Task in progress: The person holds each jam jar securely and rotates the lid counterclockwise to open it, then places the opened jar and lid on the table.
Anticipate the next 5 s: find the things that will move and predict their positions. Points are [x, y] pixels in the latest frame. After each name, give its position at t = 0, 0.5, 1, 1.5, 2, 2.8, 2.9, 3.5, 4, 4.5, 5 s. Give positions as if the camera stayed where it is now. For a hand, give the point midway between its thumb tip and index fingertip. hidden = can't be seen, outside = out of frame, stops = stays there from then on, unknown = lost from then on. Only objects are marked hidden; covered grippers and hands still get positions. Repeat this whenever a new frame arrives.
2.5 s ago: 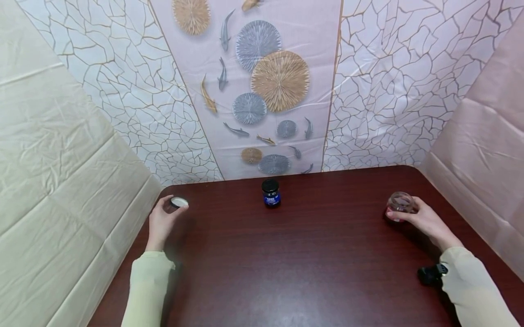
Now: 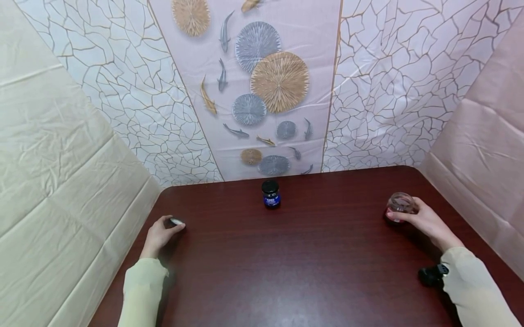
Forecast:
left hand: [183, 220] [183, 222] [181, 224] [180, 228] [179, 228] [171, 210] [170, 207] [178, 195] [198, 191] [214, 193] [226, 197]
right hand: [398, 205] [397, 205] [398, 205] [398, 204] [398, 205] [406, 193] [408, 188] [399, 169] [366, 168] [329, 170] [302, 175]

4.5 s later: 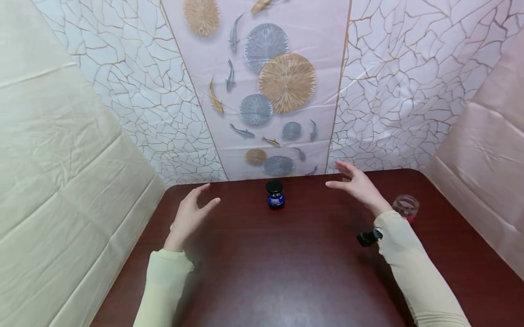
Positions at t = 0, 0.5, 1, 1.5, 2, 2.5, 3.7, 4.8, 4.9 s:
blue-label jam jar with black lid: [275, 194] [275, 194] [275, 194] [275, 194] [275, 194] [275, 194] [277, 188] [283, 160] [283, 159]
left hand: [220, 191] [231, 195] [235, 199] [234, 199] [234, 199] [235, 201] [240, 203] [244, 205] [245, 205]
right hand: [334, 171] [308, 176] [292, 181] [286, 187] [281, 190] [278, 193] [279, 188] [283, 159] [283, 158]

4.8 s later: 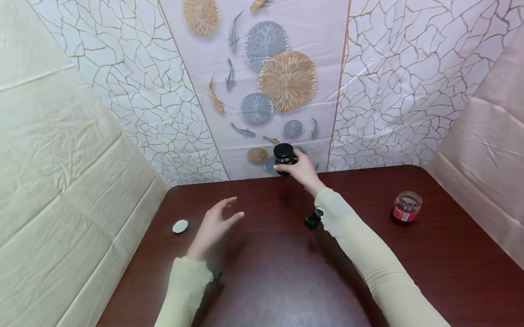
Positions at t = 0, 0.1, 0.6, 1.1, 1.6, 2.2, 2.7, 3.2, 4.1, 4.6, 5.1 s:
blue-label jam jar with black lid: [284, 159] [284, 158] [282, 163] [285, 169] [286, 178] [289, 191] [287, 205] [282, 219] [277, 215] [277, 203] [280, 210]
left hand: [246, 205] [246, 205] [248, 206] [251, 206] [253, 205] [266, 197] [277, 197] [286, 209] [287, 202] [284, 188] [287, 195]
right hand: [284, 158] [284, 157] [282, 163] [283, 170] [286, 179] [287, 193] [285, 206] [282, 222] [276, 218] [276, 201] [278, 211]

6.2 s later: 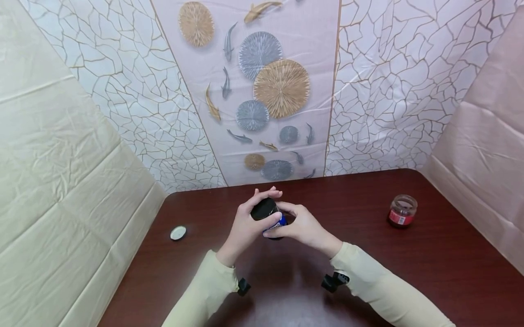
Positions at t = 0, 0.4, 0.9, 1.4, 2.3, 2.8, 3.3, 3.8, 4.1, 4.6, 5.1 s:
blue-label jam jar with black lid: [269, 218] [269, 209] [272, 233] [270, 227] [272, 211] [272, 234] [271, 214] [271, 206] [273, 220] [272, 227] [271, 214]
left hand: [285, 202] [282, 194] [289, 222] [289, 213] [285, 199] [291, 225] [286, 200] [283, 190] [290, 208] [290, 220] [285, 203]
right hand: [269, 220] [269, 211] [274, 232] [271, 229] [272, 215] [273, 237] [270, 217] [271, 207] [273, 222] [272, 231] [270, 217]

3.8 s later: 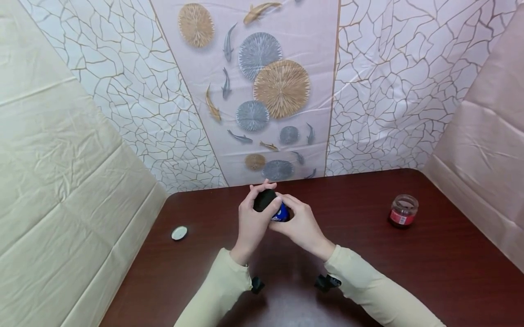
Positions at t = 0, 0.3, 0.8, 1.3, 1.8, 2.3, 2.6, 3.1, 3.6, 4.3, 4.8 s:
blue-label jam jar with black lid: [271, 206] [273, 220] [271, 227] [271, 214] [272, 208] [271, 227] [272, 222] [273, 210] [280, 235] [280, 224] [280, 210]
left hand: [283, 190] [290, 208] [290, 220] [285, 203] [283, 195] [291, 224] [288, 215] [290, 200] [292, 223] [292, 212] [288, 199]
right hand: [271, 207] [273, 222] [272, 231] [270, 218] [273, 207] [273, 235] [271, 228] [273, 212] [281, 238] [281, 228] [281, 214]

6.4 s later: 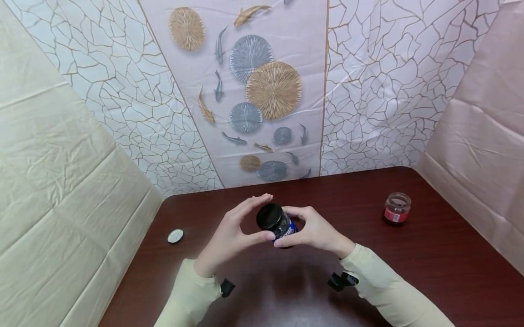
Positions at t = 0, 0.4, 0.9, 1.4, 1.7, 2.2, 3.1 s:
blue-label jam jar with black lid: [276, 223] [275, 230] [276, 228] [279, 227] [277, 230] [276, 238] [272, 237]
left hand: [278, 215] [278, 222] [274, 221] [270, 222] [270, 222] [279, 229] [286, 226]
right hand: [277, 229] [276, 234] [278, 232] [279, 228] [278, 232] [278, 242] [275, 241]

